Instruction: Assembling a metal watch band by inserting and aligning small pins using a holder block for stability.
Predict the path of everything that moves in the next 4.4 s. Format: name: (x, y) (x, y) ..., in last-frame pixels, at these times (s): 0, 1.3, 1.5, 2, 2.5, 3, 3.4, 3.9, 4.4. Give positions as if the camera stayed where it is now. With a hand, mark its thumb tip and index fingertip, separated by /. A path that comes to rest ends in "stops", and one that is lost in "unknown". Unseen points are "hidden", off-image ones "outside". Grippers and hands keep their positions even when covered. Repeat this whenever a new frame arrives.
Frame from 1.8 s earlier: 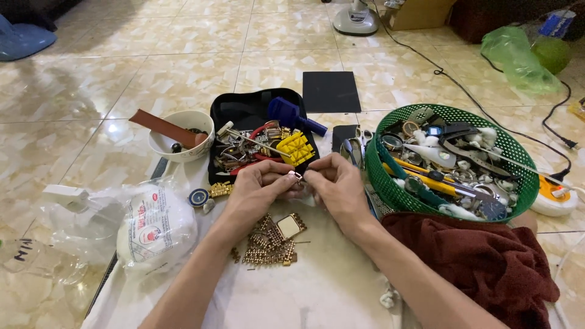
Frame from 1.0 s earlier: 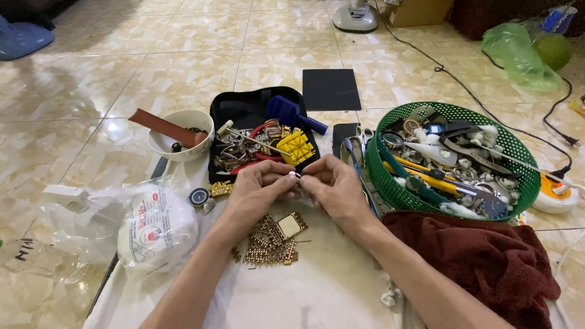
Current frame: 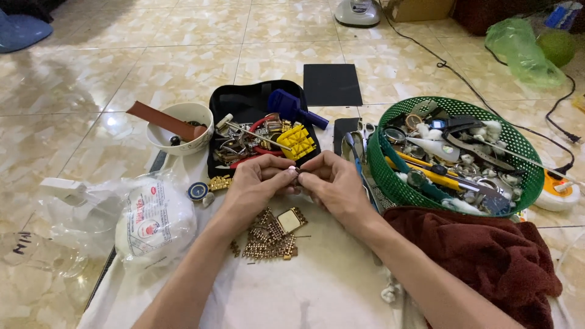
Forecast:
right hand: (301, 178)/(303, 169) (300, 181)/(298, 172) (315, 167)/(316, 159) (306, 172)/(309, 165) (303, 174)/(303, 166) (308, 171)/(310, 164) (306, 176)/(308, 169) stops

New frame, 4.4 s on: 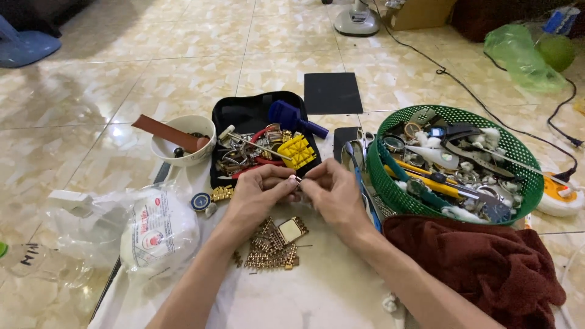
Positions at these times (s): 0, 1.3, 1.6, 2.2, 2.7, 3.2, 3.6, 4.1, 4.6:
right hand: (305, 185)/(306, 179) (305, 184)/(306, 178) (306, 184)/(307, 178) (321, 173)/(323, 169) (302, 186)/(305, 180) (312, 174)/(314, 171) (308, 177)/(309, 173) (301, 184)/(302, 178) (302, 184)/(302, 178)

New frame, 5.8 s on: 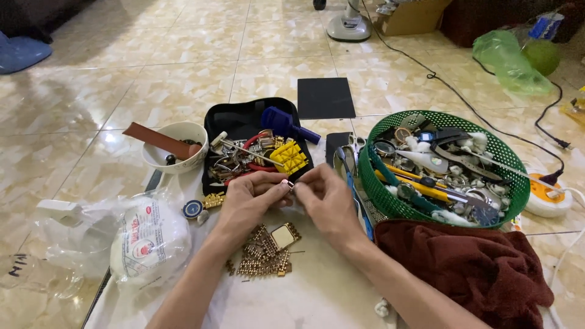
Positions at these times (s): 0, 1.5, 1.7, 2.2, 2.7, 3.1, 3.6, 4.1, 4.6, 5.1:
right hand: (298, 187)/(300, 181) (298, 187)/(299, 181) (301, 183)/(303, 178) (301, 183)/(303, 179) (299, 185)/(301, 180) (301, 183)/(304, 179) (301, 182)/(304, 179) (313, 176)/(315, 173) (304, 180)/(307, 177) (297, 184)/(299, 178)

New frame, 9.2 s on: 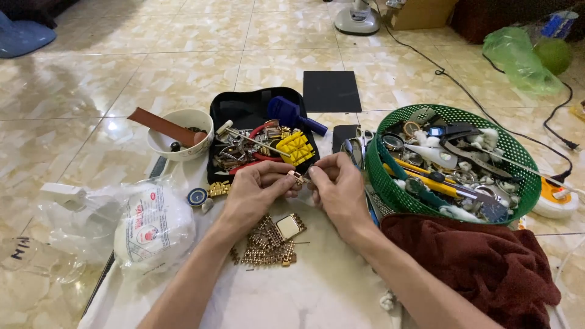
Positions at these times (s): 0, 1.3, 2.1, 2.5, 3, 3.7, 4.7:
right hand: (312, 171)/(314, 168) (308, 176)/(311, 172) (322, 167)/(324, 163) (304, 179)/(307, 176) (303, 182)/(307, 177) (303, 178)/(306, 173) (304, 177)/(307, 174)

